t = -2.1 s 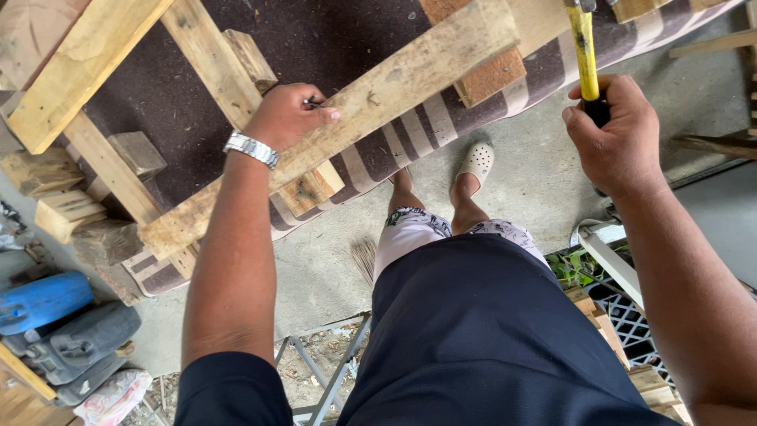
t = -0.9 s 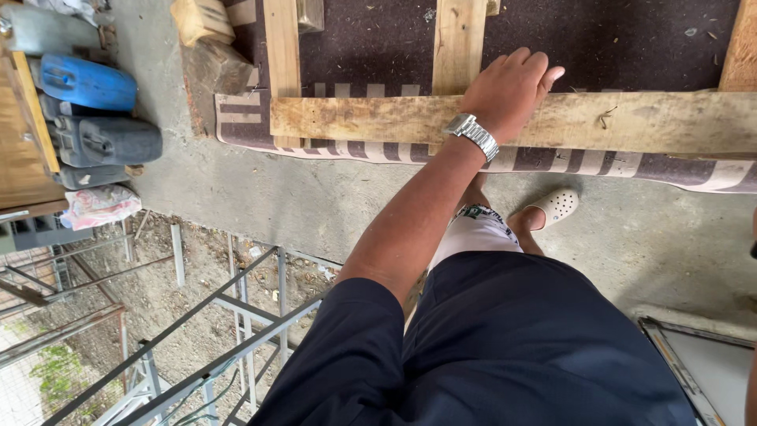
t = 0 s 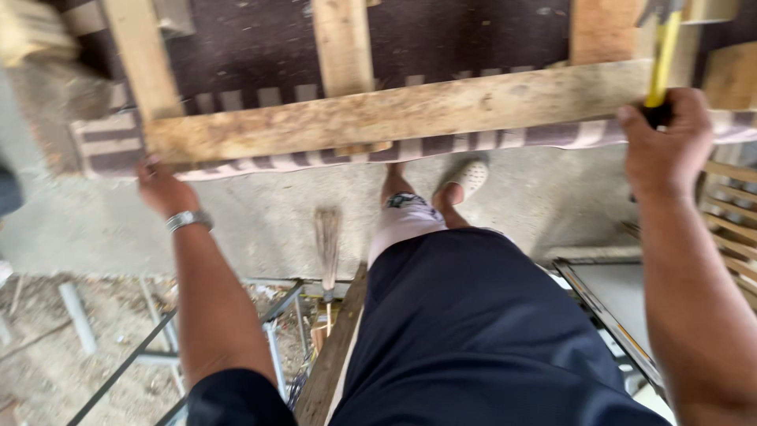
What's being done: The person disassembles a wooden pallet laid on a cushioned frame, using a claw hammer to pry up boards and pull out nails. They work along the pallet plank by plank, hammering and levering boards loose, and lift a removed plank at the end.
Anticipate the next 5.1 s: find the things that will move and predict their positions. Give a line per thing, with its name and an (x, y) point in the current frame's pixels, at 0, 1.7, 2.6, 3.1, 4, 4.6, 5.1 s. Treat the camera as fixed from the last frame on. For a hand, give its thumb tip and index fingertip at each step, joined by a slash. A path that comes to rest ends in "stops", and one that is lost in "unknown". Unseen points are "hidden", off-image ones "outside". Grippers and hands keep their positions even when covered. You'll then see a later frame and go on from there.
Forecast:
claw hammer with yellow and black handle: (660, 73) (639, 186) (680, 79) (681, 53) (673, 84) (660, 85) (668, 69)
long weathered wooden plank: (402, 112) (408, 118) (400, 121) (368, 126) (369, 137) (378, 131) (383, 124)
small bunch of metal nails: hidden hidden hidden (91, 169) (154, 187) hidden hidden
left hand: (150, 148)/(149, 145) (153, 165)/(170, 166) (133, 170)/(150, 167) (99, 143)/(103, 158) (155, 165)/(167, 173) (150, 171)/(159, 170) (153, 169)/(167, 171)
right hand: (629, 119)/(648, 117) (628, 116)/(625, 113) (645, 107)/(668, 90) (647, 77)/(667, 65) (618, 118)/(653, 105) (626, 105)/(647, 100) (632, 86)/(657, 78)

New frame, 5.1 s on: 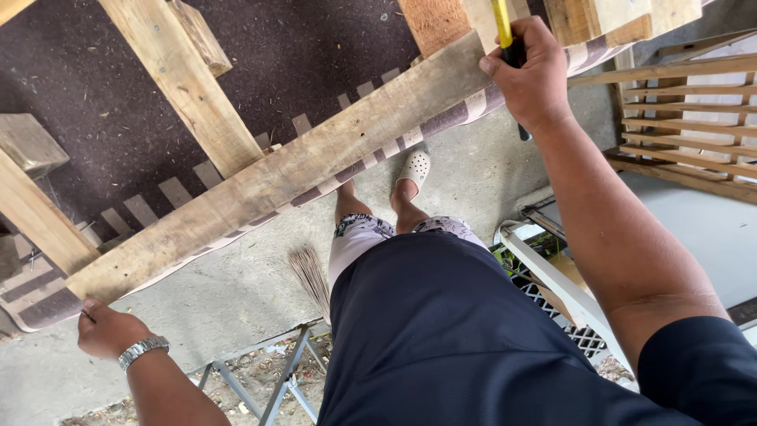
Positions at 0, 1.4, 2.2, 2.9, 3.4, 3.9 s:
claw hammer with yellow and black handle: (506, 33) (555, 152) (548, 168) (543, 180) (541, 175) (526, 168)
long weathered wooden plank: (286, 173) (323, 154) stops
small bunch of metal nails: hidden (401, 158) (463, 135) (470, 67) (475, 63) (428, 49)
left hand: (83, 302)/(100, 297) (398, 167)/(406, 171) (465, 123)/(467, 124) (489, 67)/(488, 62) (486, 67)/(488, 59) (436, 49)/(439, 46)
right hand: (485, 58)/(501, 44) (536, 176)/(545, 170) (533, 192)/(538, 183) (530, 203)/(532, 195) (529, 196)/(529, 187) (523, 192)/(520, 180)

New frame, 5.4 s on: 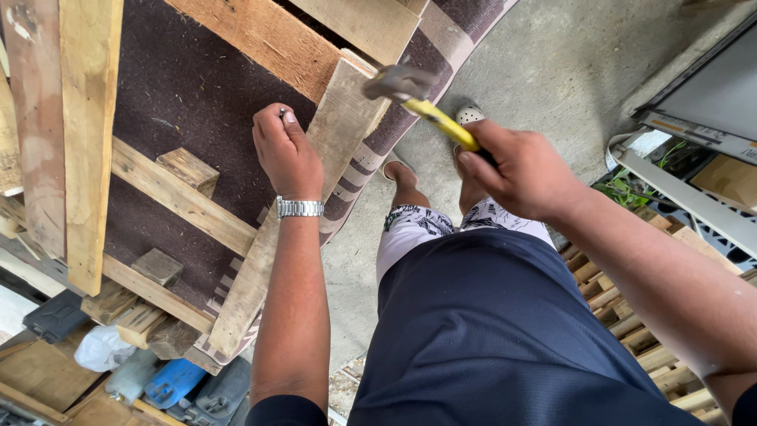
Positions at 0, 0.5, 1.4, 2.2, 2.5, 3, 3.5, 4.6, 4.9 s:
claw hammer with yellow and black handle: (455, 130) (424, 117) (450, 130) (443, 123) (437, 135) (474, 120) (476, 147) (399, 56) (398, 58)
small bunch of metal nails: (283, 114) (300, 122) (353, 107) (357, 112) hidden hidden hidden hidden hidden
left hand: (290, 111)/(289, 111) (307, 116)/(312, 113) (362, 102)/(356, 94) (364, 108)/(359, 95) (367, 100)/(358, 92) (369, 149)/(311, 111) stops
right hand: (461, 160)/(463, 150) (438, 142)/(454, 139) (462, 170)/(471, 151) (453, 166)/(467, 157) (447, 168)/(461, 159) (478, 146)/(484, 153) (480, 172)/(494, 171) (415, 78)/(425, 78) (411, 75)/(424, 79)

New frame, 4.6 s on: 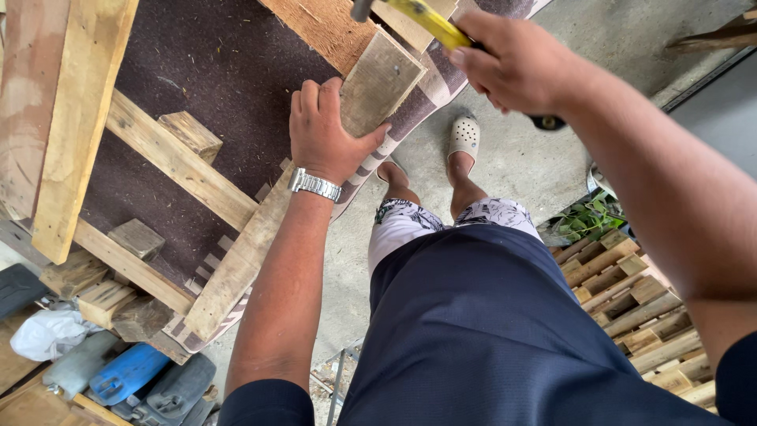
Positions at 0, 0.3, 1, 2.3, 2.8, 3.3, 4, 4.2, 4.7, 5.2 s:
claw hammer with yellow and black handle: (444, 31) (440, 34) (447, 38) (451, 43) (450, 46) (478, 31) (489, 76) (497, 71) (500, 72) (448, 35)
long weathered wooden plank: (280, 204) (282, 202) (280, 203) (292, 191) stops
left hand: (386, 130)/(336, 83) (385, 128)/(339, 83) (384, 129)/(339, 84) (392, 118)/(347, 89) (394, 119)/(346, 87) (392, 120)/(347, 89) (392, 120)/(345, 88) (392, 119)/(348, 90) (393, 118)/(347, 90) (399, 117)/(348, 90)
right hand: (457, 53)/(464, 58) (453, 51)/(460, 60) (455, 51)/(462, 59) (459, 56)/(459, 65) (459, 60)/(460, 68) (485, 55)/(474, 68) (505, 90)/(497, 107) (507, 92)/(493, 107) (509, 91)/(502, 108) (453, 50)/(465, 63)

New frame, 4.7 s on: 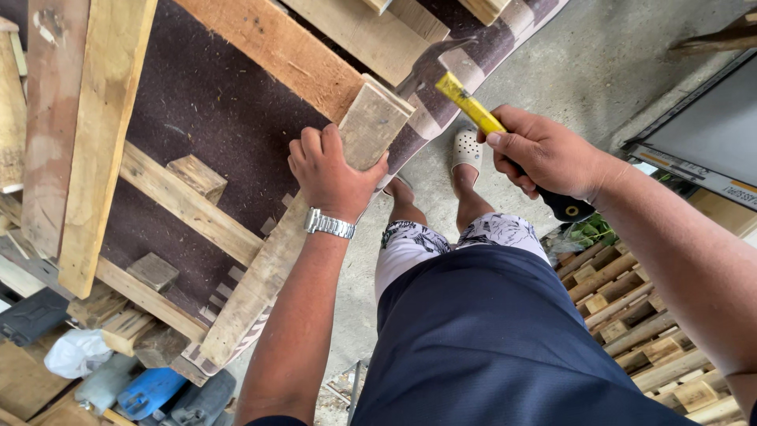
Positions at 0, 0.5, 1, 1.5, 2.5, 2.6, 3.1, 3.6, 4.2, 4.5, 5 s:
claw hammer with yellow and black handle: (480, 117) (427, 88) (478, 79) (472, 128) (470, 133) (471, 129) (471, 173) (450, 169) (477, 156) (480, 167) (505, 156)
long weathered wooden plank: (293, 231) (289, 233) (298, 226) (305, 220) (305, 220) (306, 219) (310, 210) (308, 211) (282, 235) (236, 265) (208, 285)
left hand: (385, 157)/(338, 136) (389, 157)/(338, 136) (384, 158)/(341, 137) (380, 159)/(335, 130) (380, 158)/(335, 129) (380, 158)/(334, 129) (384, 161)/(336, 130) (385, 161)/(336, 128) (377, 150)/(332, 133) (324, 131)/(317, 128) (326, 129)/(316, 129)
right hand: (490, 137)/(485, 150) (433, 103)/(446, 111) (489, 103)/(474, 111) (485, 144)/(472, 153) (479, 145)/(466, 156) (479, 146)/(467, 155) (472, 181)/(463, 174) (445, 178)/(446, 173) (481, 179)/(483, 166) (490, 197)/(491, 168) (499, 200)/(498, 186)

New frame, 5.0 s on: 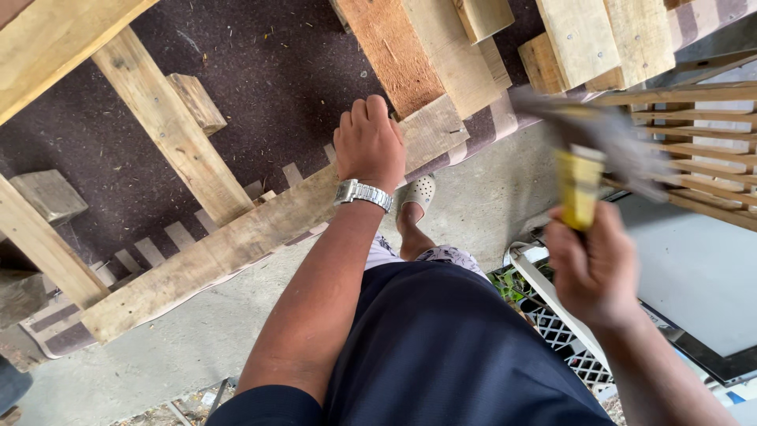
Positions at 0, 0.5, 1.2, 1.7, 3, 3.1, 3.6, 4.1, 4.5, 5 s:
claw hammer with yellow and black handle: (580, 195) (730, 254) (551, 173) (718, 250) (506, 198) (487, 192) (487, 185) (486, 189) (481, 193) (478, 189)
long weathered wooden plank: (282, 220) (267, 228) (257, 240) (261, 240) (195, 251) stops
small bunch of metal nails: hidden hidden hidden hidden hidden (368, 118) (393, 94) (410, 115) hidden hidden
left hand: (389, 116)/(381, 112) (389, 117)/(382, 116) (386, 117)/(377, 116) (389, 115)/(379, 115) (375, 116)/(374, 107) (367, 116)/(369, 106) (388, 99)/(398, 99) (418, 113)/(422, 109) (415, 116)/(422, 107) (417, 121)/(426, 114)
right hand: (564, 229)/(559, 218) (647, 259)/(613, 247) (544, 211)/(548, 208) (601, 234)/(593, 217) (483, 214)/(498, 224) (478, 214)/(493, 222) (473, 209)/(480, 220) (470, 210)/(471, 218) (472, 225)/(481, 217) (468, 220)/(478, 202)

